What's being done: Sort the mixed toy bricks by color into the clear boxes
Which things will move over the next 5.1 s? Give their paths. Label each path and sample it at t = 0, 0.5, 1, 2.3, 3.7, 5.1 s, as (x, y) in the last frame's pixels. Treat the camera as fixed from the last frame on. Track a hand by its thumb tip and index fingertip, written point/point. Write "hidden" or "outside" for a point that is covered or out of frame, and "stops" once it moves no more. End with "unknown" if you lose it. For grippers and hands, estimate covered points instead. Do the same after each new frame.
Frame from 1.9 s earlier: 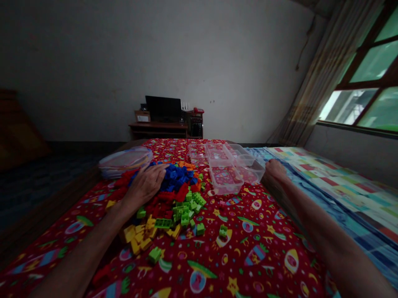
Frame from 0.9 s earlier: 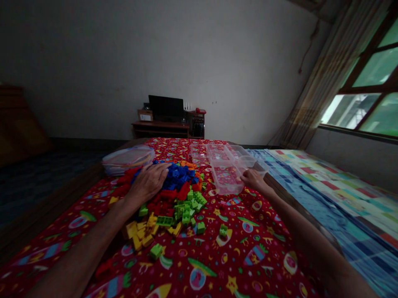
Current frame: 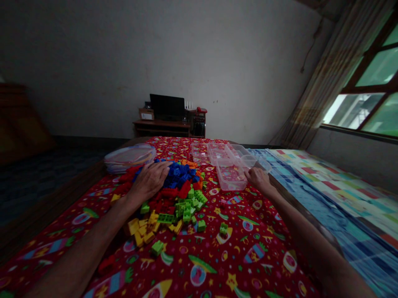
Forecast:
left hand: (168, 170)/(174, 165) (151, 173)/(156, 159) (128, 257)/(122, 210) (160, 181)/(147, 166) (150, 173)/(148, 167) (166, 246)/(182, 222)
right hand: (247, 172)/(249, 176) (197, 194)/(197, 175) (178, 175)/(182, 167) (175, 168)/(178, 175) (164, 165)/(169, 164) (211, 227)/(197, 203)

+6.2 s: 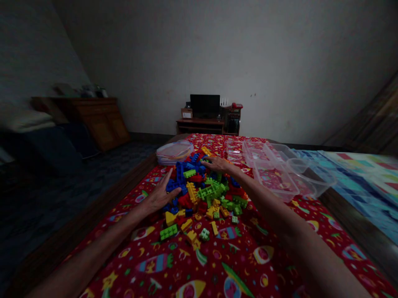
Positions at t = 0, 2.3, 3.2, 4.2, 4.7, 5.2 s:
pile of mixed toy bricks: (200, 187) (202, 195) (196, 194) stops
left hand: (181, 186)/(172, 168) (187, 168)/(185, 162) unknown
right hand: (201, 162)/(203, 159) (187, 159)/(188, 157) (210, 179)/(206, 177) (214, 182)/(208, 179) (214, 182)/(207, 179) (217, 185)/(210, 176)

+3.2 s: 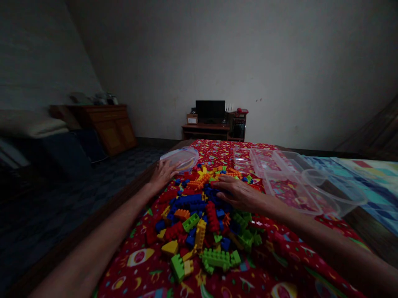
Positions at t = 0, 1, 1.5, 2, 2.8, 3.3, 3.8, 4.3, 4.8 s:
pile of mixed toy bricks: (203, 214) (206, 214) (206, 214) (206, 214) (206, 214) (206, 214) (211, 212) (210, 210) (211, 213)
right hand: (218, 195)/(213, 192) (222, 199)/(215, 194) (222, 199)/(214, 194) (225, 202)/(217, 190) (219, 224)/(212, 198) (234, 240)/(221, 206) (221, 196)/(217, 179) (233, 178)/(233, 168) (222, 179)/(226, 170)

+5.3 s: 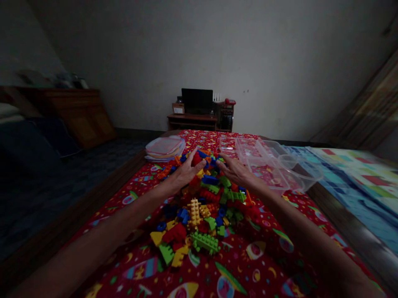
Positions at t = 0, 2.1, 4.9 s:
pile of mixed toy bricks: (201, 199) (201, 191) (206, 186)
left hand: (205, 160)/(196, 148) (166, 167)/(168, 162) (195, 158)/(198, 154)
right hand: (216, 163)/(216, 155) (195, 148)/(192, 151) (228, 189)/(220, 176)

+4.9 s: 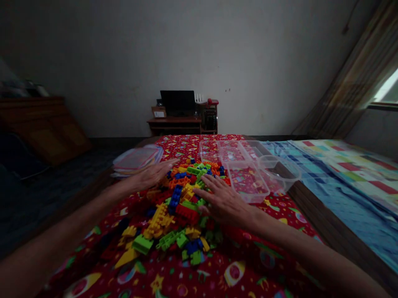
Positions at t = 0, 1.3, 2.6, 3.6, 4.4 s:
pile of mixed toy bricks: (179, 207) (188, 203) (185, 202) (191, 206) (191, 206)
orange toy brick: hidden (204, 162) (214, 154) (206, 158) (206, 158)
left hand: (164, 175)/(171, 168) (189, 172)/(188, 167) (240, 290)/(243, 292) (183, 174)/(185, 170) (176, 178)/(182, 176)
right hand: (202, 208)/(194, 193) (204, 156)/(201, 162) (217, 152)/(225, 162) (213, 165)/(216, 164) (207, 175)/(211, 178)

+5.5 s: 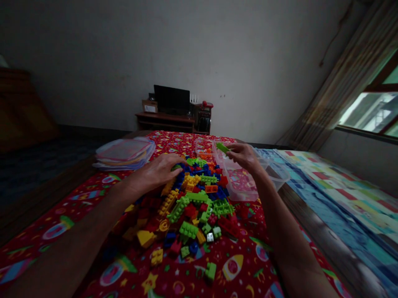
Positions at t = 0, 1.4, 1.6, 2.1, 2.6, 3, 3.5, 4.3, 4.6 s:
long green toy brick: (222, 148) (251, 160) (251, 160) (251, 160) (251, 160) (251, 160) (251, 160) (251, 160) hidden
green toy brick: (200, 162) (200, 162) (200, 162) (202, 162) (253, 147) (254, 151) (255, 158) hidden hidden
small green toy brick: (178, 167) (177, 170) (179, 168) (182, 168) (183, 173) (184, 168) (194, 166) (250, 149) hidden
left hand: (181, 170)/(186, 164) (179, 173)/(185, 168) (182, 170)/(186, 160) (185, 172)/(186, 168) (184, 176)/(188, 172) (185, 171)/(182, 167) (192, 166)/(180, 174) (184, 167)/(185, 170) (172, 158)/(172, 160)
right hand: (226, 153)/(222, 153) (202, 182)/(201, 179) (205, 170)/(204, 169) (207, 165)/(203, 165) (253, 151)/(250, 151) (232, 151)/(229, 147) (195, 171)/(192, 170) (253, 151)/(252, 155) (227, 143)/(228, 149)

